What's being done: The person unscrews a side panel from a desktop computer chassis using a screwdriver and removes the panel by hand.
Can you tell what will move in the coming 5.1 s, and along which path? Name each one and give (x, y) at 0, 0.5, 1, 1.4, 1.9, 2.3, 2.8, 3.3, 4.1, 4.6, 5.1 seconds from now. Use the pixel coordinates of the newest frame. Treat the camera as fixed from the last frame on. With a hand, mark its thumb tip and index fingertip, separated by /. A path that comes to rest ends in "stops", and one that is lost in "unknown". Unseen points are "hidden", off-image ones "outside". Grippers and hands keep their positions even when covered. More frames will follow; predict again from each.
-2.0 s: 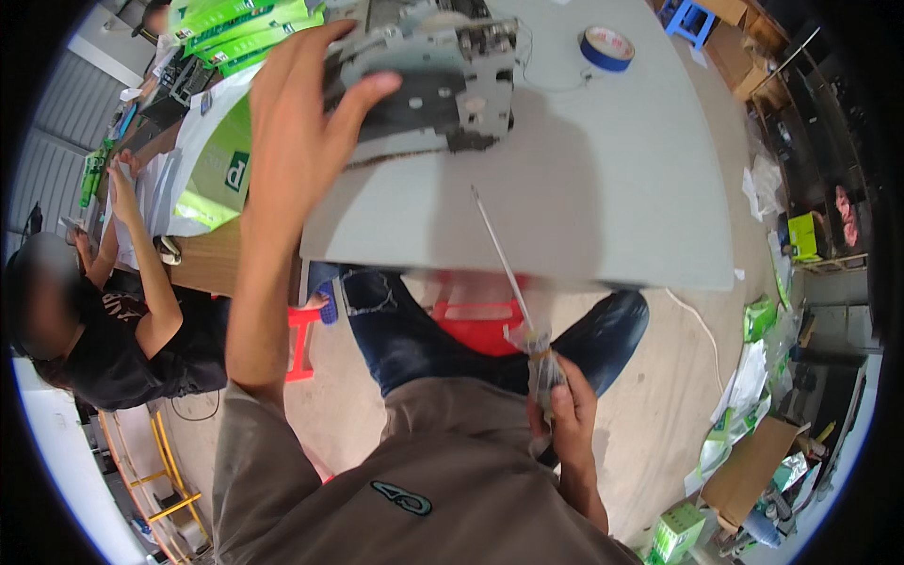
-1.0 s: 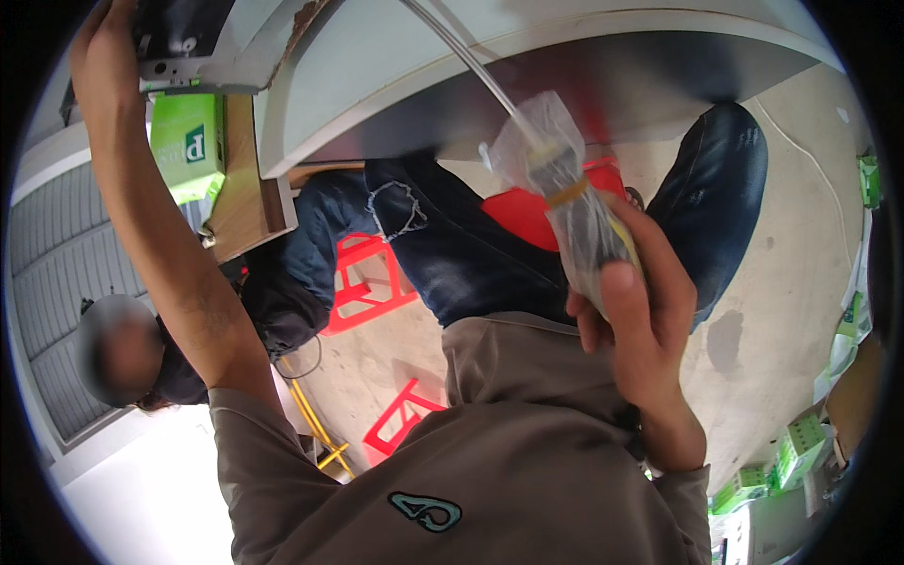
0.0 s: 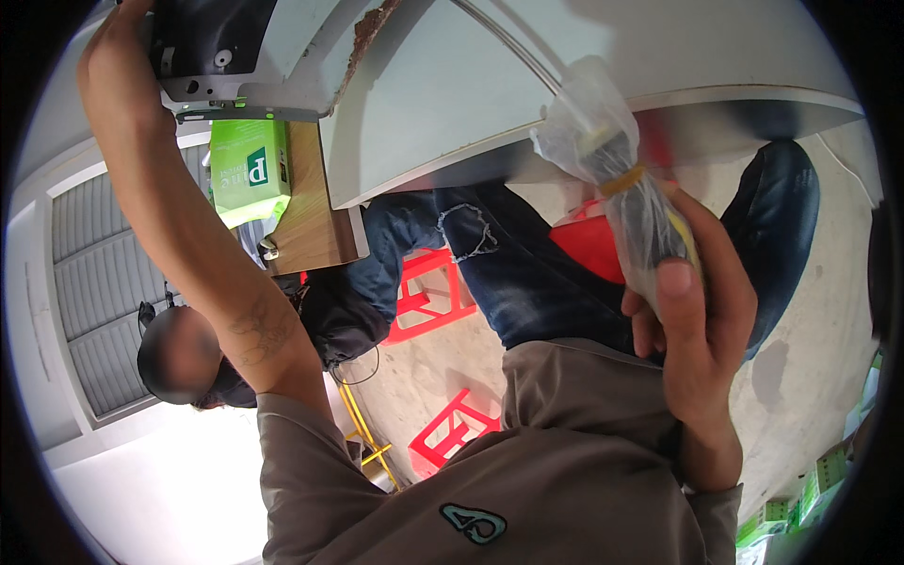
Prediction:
gray metal chassis with black side plate: (254, 49) (258, 47) (260, 44) (263, 41) (269, 38) (289, 8) outside outside outside stops
long screwdriver with plastic-wrapped yellow-gray handle: (596, 141) (593, 135) (593, 138) (594, 134) (594, 132) (601, 127) (681, 48) hidden hidden hidden hidden
right hand: (681, 266)/(655, 195) (664, 256)/(652, 190) (662, 262)/(650, 195) (668, 256)/(650, 193) (670, 264)/(648, 191) (639, 281)/(683, 187) (743, 253)/(822, 174) unknown

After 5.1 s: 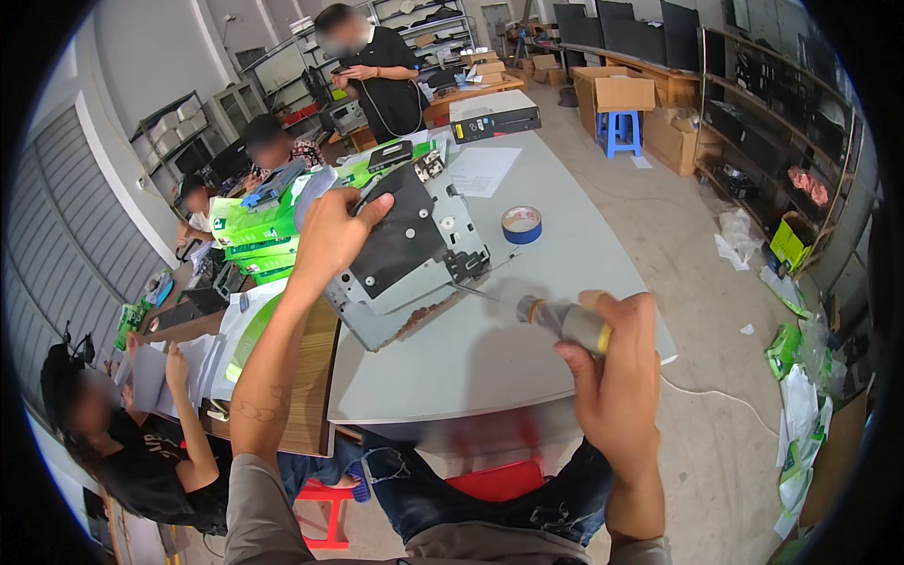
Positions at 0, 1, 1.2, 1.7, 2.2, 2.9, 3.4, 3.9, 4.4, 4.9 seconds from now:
gray metal chassis with black side plate: (404, 250) (402, 251) (405, 251) (402, 253) (404, 253) (412, 281) (414, 276) (400, 300) (415, 290) (415, 290)
long screwdriver with plastic-wrapped yellow-gray handle: (531, 309) (530, 308) (536, 308) (533, 311) (529, 311) (525, 411) (512, 427) (504, 423) (526, 423) (518, 424)
left hand: (395, 196)/(361, 221) (393, 197)/(361, 225) (394, 197)/(359, 224) (395, 198)/(363, 219) (396, 198)/(365, 220) (421, 282)/(390, 280) (427, 312)/(395, 298) (405, 310)/(373, 282) (497, 418)/(514, 416) (506, 414)/(523, 415)
right hand: (562, 354)/(588, 302) (562, 351)/(597, 292) (574, 345)/(603, 294) (572, 355)/(591, 311) (567, 346)/(597, 296) (542, 448)/(565, 422) (531, 451)/(518, 443) (536, 425)/(518, 429) (553, 434)/(542, 427) (540, 443)/(532, 438)

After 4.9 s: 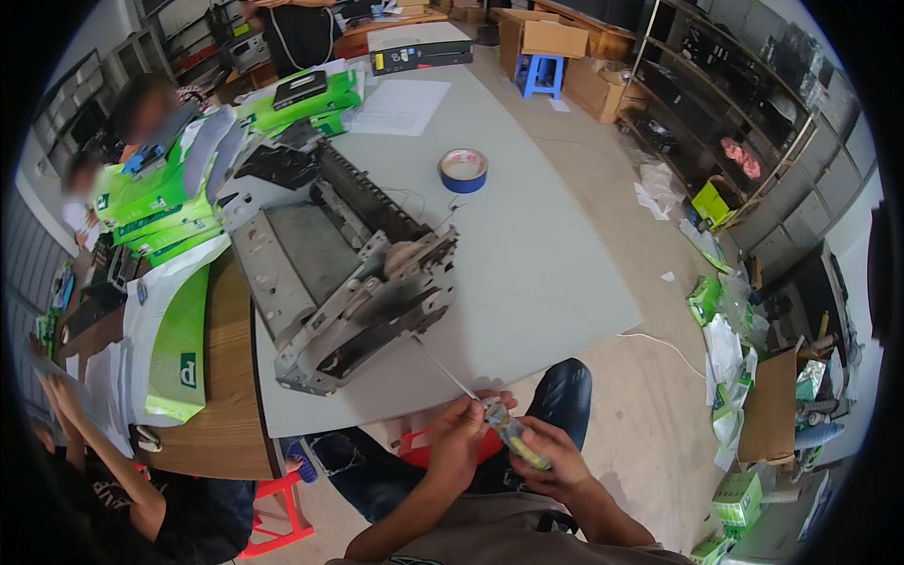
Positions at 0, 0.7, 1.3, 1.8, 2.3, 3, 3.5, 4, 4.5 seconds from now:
left hand: (479, 403)/(494, 398) (480, 402)/(509, 390) (471, 404)/(500, 398) (415, 365)/(418, 338) (416, 342)/(415, 323) (421, 344)/(418, 321) (422, 344)/(420, 322) (421, 345)/(420, 323) (423, 344)/(428, 324)
right hand: (525, 431)/(511, 424) (526, 426)/(502, 428) (516, 446)/(510, 429) (506, 446)/(507, 426) (502, 445)/(500, 425) (502, 446)/(502, 428) (501, 447)/(503, 427) (495, 450)/(508, 420) (516, 431)/(500, 427)

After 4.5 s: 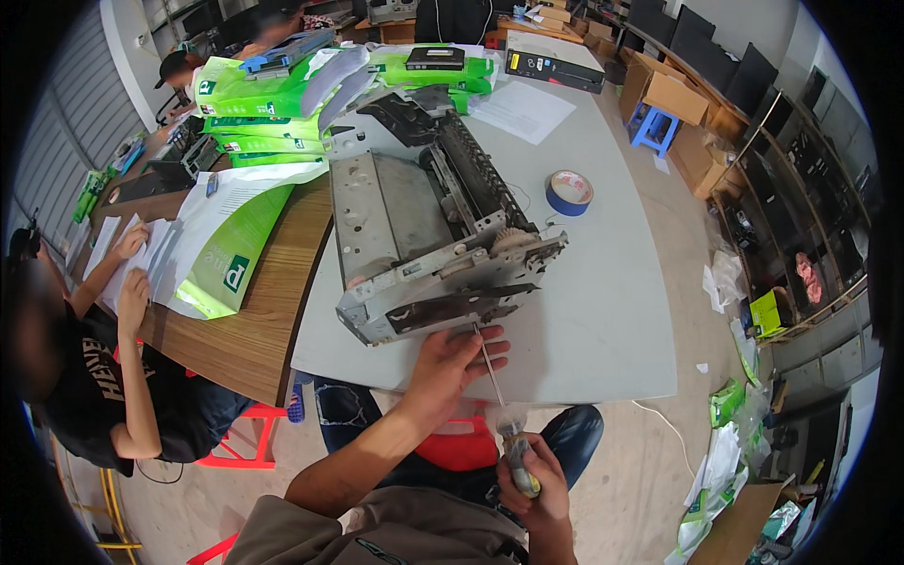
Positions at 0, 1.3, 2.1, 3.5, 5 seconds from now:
gray metal chassis with black side plate: (432, 226) (432, 226) (432, 226) (427, 216) outside
long screwdriver with plastic-wrapped yellow-gray handle: (508, 428) (514, 424) (506, 418) (508, 419) (707, 372)
left hand: (481, 337)/(492, 320) (488, 351)/(499, 341) (488, 377)/(479, 349) (493, 229)/(458, 245) outside
right hand: (529, 451)/(515, 442) (537, 445)/(522, 419) (502, 447)/(525, 406) (527, 424)/(502, 417) (707, 377)/(697, 375)

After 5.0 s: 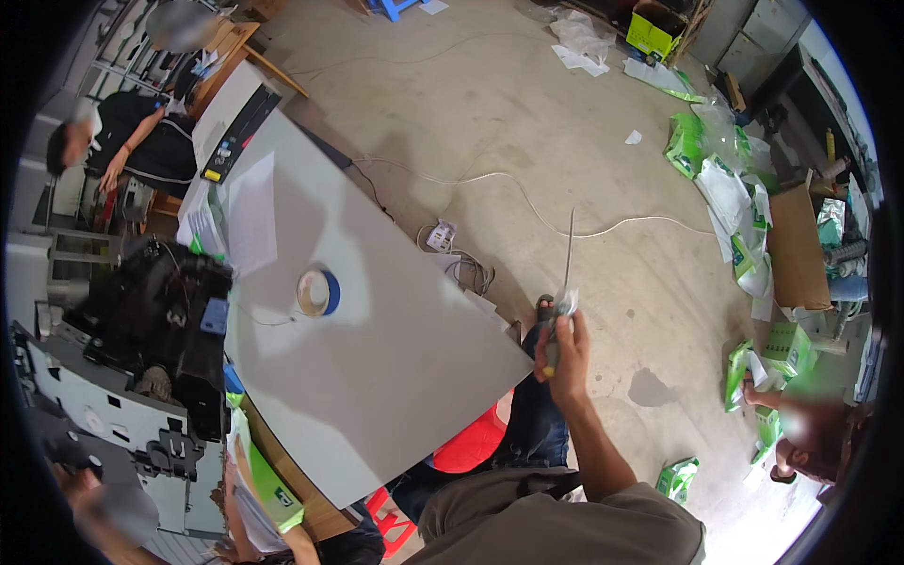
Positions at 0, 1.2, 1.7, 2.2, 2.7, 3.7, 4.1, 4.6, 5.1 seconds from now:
gray metal chassis with black side plate: (134, 374) (427, 213) (428, 244) (398, 183) hidden hidden hidden hidden hidden
long screwdriver with plastic-wrapped yellow-gray handle: (564, 301) (554, 343) (558, 342) (557, 289) (558, 252) (579, 257) (604, 361) outside hidden
left hand: (97, 475)/(58, 402) (456, 230)/(446, 215) (458, 265)/(452, 257) (449, 102)/(444, 96) (258, 417)/(257, 410) (434, 553)/(423, 549) outside/(598, 564) outside outside
right hand: (560, 318)/(555, 308) (525, 346)/(541, 344) (529, 335)/(550, 337) (530, 304)/(545, 310) (538, 266)/(563, 262) (585, 291)/(574, 275) (613, 388)/(591, 385) outside unknown

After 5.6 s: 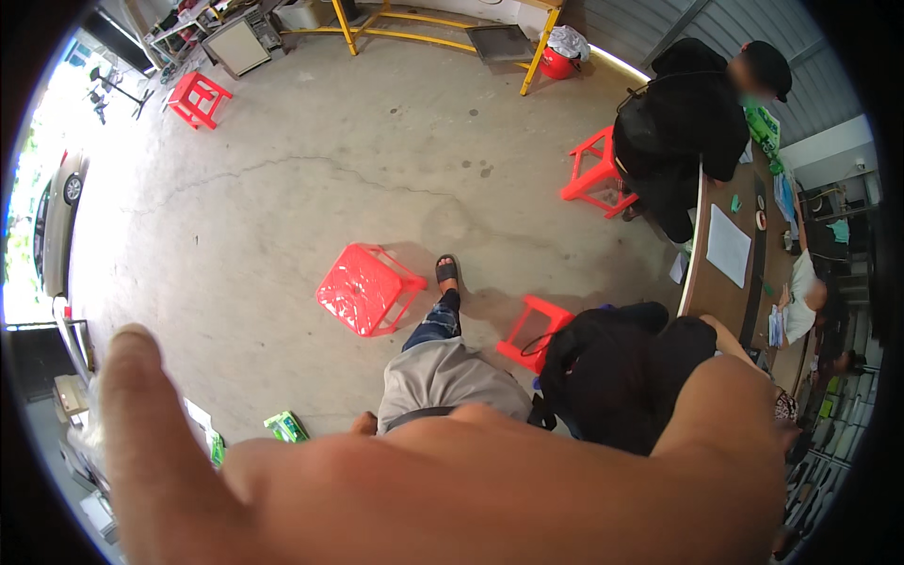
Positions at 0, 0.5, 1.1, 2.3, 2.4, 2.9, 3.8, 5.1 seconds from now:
long screwdriver with plastic-wrapped yellow-gray handle: (278, 333) (415, 1) (605, 38) (560, 66) (559, 65) (530, 122) (379, 419) outside
crumpled light gray cloth: (568, 42) (568, 42) (568, 42) (574, 39) (572, 40) (562, 108) (487, 409) outside
left hand: (365, 383)/(366, 383) (398, 170)/(399, 172) (447, 80)/(456, 91) (569, 51)/(567, 51) (569, 52)/(568, 53) (543, 101)/(544, 112) (499, 387)/(456, 381) outside
right hand: outside/(171, 485) (456, 6)/outside (606, 41)/(602, 46) (558, 56)/(562, 74) (558, 56)/(561, 74) (536, 113)/(530, 119) (416, 417)/(400, 418) outside

